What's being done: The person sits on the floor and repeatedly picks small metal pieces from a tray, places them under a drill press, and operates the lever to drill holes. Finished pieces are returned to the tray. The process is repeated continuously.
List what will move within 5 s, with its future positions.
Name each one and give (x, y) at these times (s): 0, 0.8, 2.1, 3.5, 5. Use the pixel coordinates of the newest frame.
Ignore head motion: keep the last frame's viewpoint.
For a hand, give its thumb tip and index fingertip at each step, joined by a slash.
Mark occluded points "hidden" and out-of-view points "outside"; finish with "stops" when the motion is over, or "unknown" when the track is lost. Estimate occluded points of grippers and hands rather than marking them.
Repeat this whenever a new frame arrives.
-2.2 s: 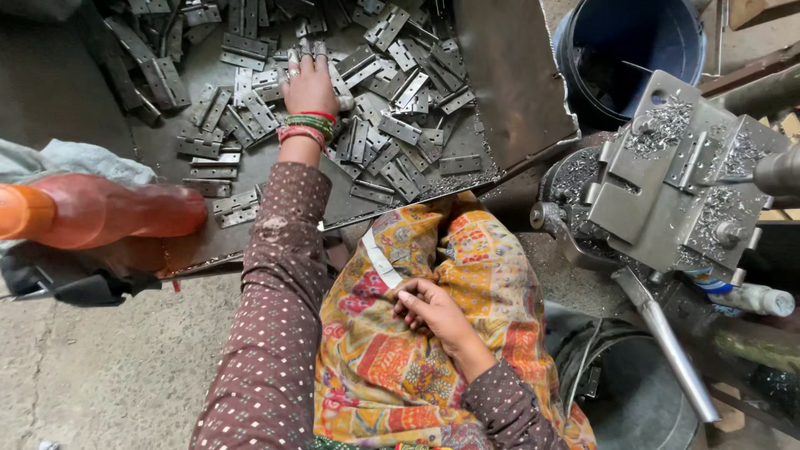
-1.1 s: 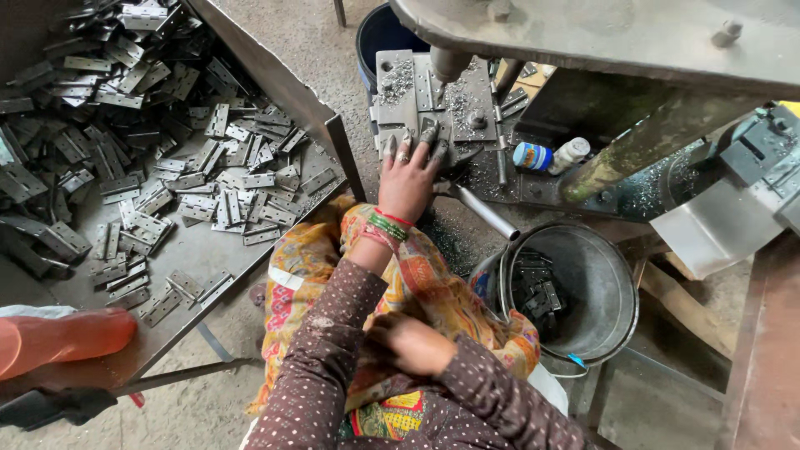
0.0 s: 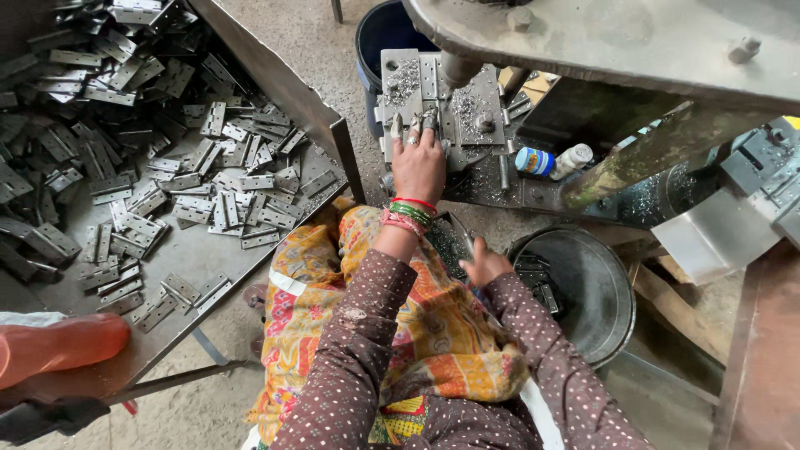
steel drill press lever: (470, 244) (477, 234) (485, 224) (483, 235) (481, 252)
small steel hinge: (434, 79) (440, 60) hidden hidden hidden
small steel hinge: (436, 119) (442, 96) (457, 164) (452, 127) (449, 95)
left hand: (434, 150)/(433, 146) (440, 126)/(438, 126) (447, 190)/(447, 173) (453, 152)/(449, 141) (452, 138)/(451, 137)
right hand: (463, 260)/(479, 244) (473, 256)/(490, 239) (482, 226)/(498, 206) (479, 258)/(497, 244) (475, 271)/(492, 264)

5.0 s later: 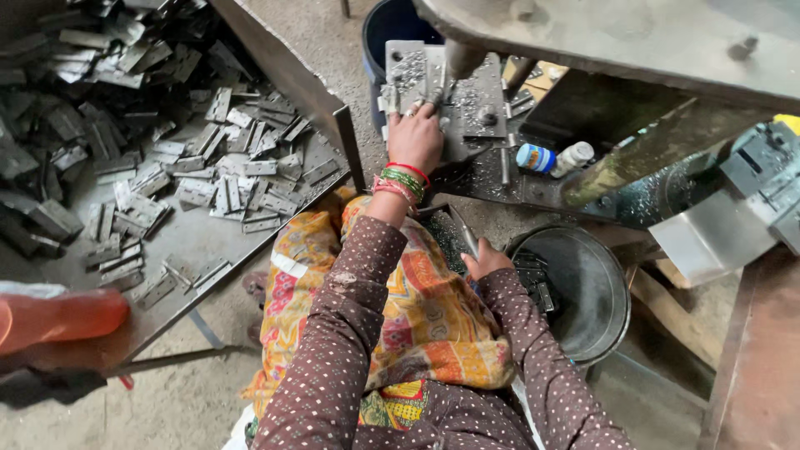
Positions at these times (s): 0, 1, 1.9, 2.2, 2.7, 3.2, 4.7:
steel drill press lever: (470, 238) (512, 232) (487, 224) (481, 229) (473, 230) (471, 226) (473, 221)
small steel hinge: hidden hidden (253, 215) (234, 218) (445, 143) (441, 124) (442, 125)
left hand: (439, 125)/(439, 124) (265, 209)/(254, 199) (246, 232)/(236, 222) (252, 210)/(236, 204) (446, 171)/(452, 145) (440, 150)/(437, 141) (438, 151)/(436, 155)
right hand: (464, 257)/(481, 250) (506, 251)/(526, 237) (482, 243)/(502, 231) (476, 247)/(497, 238) (468, 246)/(486, 235) (460, 246)/(486, 235) (462, 237)/(487, 227)

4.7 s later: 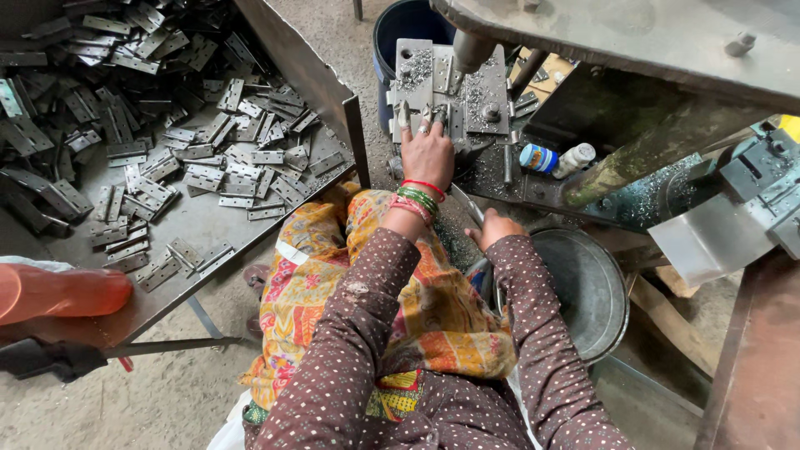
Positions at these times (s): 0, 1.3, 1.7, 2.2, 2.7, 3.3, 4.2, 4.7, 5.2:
steel drill press lever: (476, 216) (472, 230) (469, 238) (474, 211) (472, 211) (472, 212) (470, 235) stops
small steel hinge: (446, 74) (447, 52) hidden hidden hidden hidden hidden hidden hidden
small steel hinge: (449, 119) (446, 91) (446, 81) (451, 138) (449, 136) (430, 121) (445, 105) (447, 89) (447, 85)
left hand: (444, 145)/(442, 149) (439, 125)/(439, 130) (439, 112)/(439, 117) (448, 162)/(445, 153) (431, 144)/(430, 132) (422, 137)/(407, 119) (445, 134)/(443, 128) (443, 123)/(443, 122) (443, 110)/(442, 114)
right hand: (465, 231)/(490, 224) (465, 247)/(484, 241) (465, 252)/(481, 245) (479, 214)/(497, 196) (483, 215)/(501, 199) (480, 216)/(494, 203) (464, 250)/(482, 241) (463, 247)/(480, 244) (464, 247)/(478, 249)

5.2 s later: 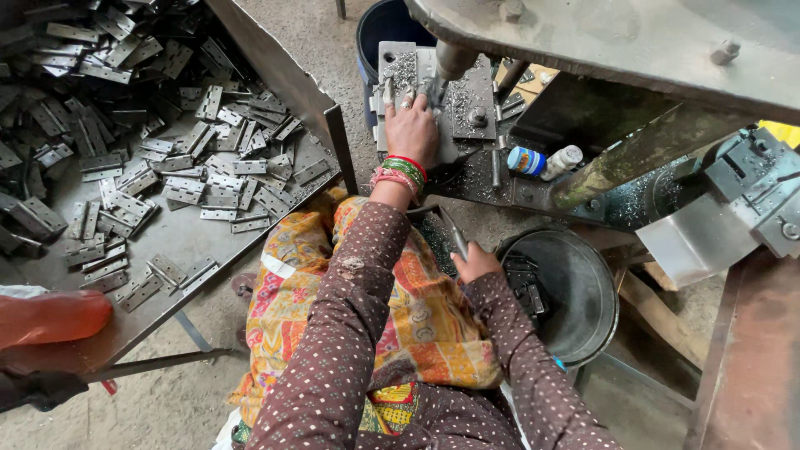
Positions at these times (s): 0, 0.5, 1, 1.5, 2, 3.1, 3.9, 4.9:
steel drill press lever: (459, 241) (485, 221) (509, 225) (510, 226) (481, 224) (461, 237) stops
small steel hinge: (431, 90) (431, 85) (431, 85) (431, 85) (431, 85) (429, 77) (430, 73) (429, 52)
small steel hinge: hidden hidden hidden (213, 217) (309, 162) (432, 117) (434, 113) (432, 87)
left hand: (429, 115)/(428, 118) (333, 183)/(318, 162) (206, 191)/(186, 179) (215, 222)/(195, 211) (306, 187)/(313, 164) (434, 141)/(431, 138) (432, 139)/(431, 137) (426, 116)/(427, 121)
right hand: (455, 251)/(469, 252) (481, 242)/(504, 235) (500, 245)/(520, 242) (503, 247)/(520, 247) (475, 243)/(498, 236) (455, 251)/(473, 247) stops

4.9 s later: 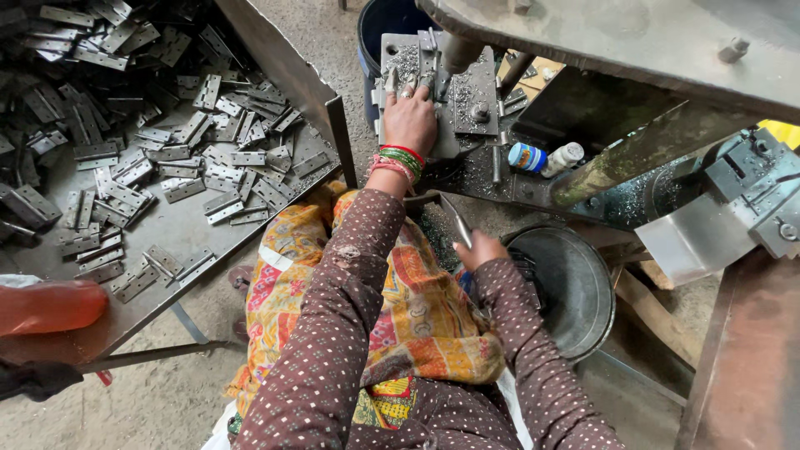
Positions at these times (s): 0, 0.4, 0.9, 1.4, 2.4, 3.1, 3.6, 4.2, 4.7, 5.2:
steel drill press lever: (462, 229) (464, 221) (462, 214) (459, 213) (458, 231) (462, 221) (465, 237) (493, 218) (498, 217) (476, 214)
small steel hinge: (434, 80) (435, 90) (441, 155) (421, 123) (433, 105) (434, 87) (434, 78) stops
small steel hinge: (224, 209) (224, 209) (224, 209) (224, 209) (224, 209) (224, 209) (224, 209) (237, 218) (228, 191) (321, 159)
left hand: (427, 109)/(428, 114) (424, 117)/(425, 120) (431, 163)/(431, 142) (425, 142)/(411, 120) (432, 134)/(430, 126) (426, 122)/(427, 125) (434, 119)/(435, 112) (245, 224)/(234, 206) (232, 193)/(233, 187) (322, 169)/(312, 152)
right hand: (456, 246)/(474, 245) (458, 232)/(478, 230) (465, 213)/(488, 198) (468, 219)/(480, 208) (453, 252)/(473, 242) (454, 243)/(479, 231) (459, 251)/(476, 243) (486, 238)/(504, 234) (490, 236)/(508, 231) (470, 233)/(492, 224)

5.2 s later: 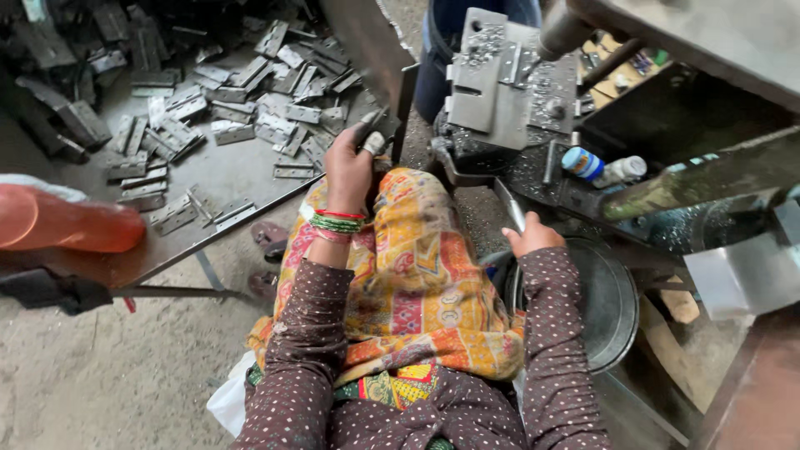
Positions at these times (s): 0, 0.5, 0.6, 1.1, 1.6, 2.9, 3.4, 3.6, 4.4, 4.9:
steel drill press lever: (515, 212) (501, 213) (500, 213) (498, 219) (503, 215) (493, 233) (499, 224) (492, 233) (504, 209) (505, 209)
small steel hinge: (516, 65) (516, 65) (516, 65) (511, 52) (514, 34) (515, 32) (513, 24) hidden hidden hidden
small steel hinge: (379, 127) (501, 117) (506, 127) (506, 91) (509, 97) (510, 74) (511, 62) (510, 68) (514, 113) (487, 111)
left hand: (375, 138)/(368, 119) (502, 151)/(496, 122) (498, 160)/(486, 142) (495, 115)/(493, 102) (492, 127)/(490, 117) (498, 115)/(495, 111) (496, 96)/(495, 98) (495, 100)/(493, 104) (491, 132)/(493, 110) (477, 138)/(469, 109)
right hand: (505, 231)/(530, 226) (488, 230)/(517, 220) (486, 232)/(519, 217) (487, 237)/(510, 237) (489, 231)/(515, 234) (486, 241)/(503, 236) (489, 240)/(510, 236) (484, 243)/(501, 244) (506, 208)/(529, 201) (503, 216)/(523, 205)

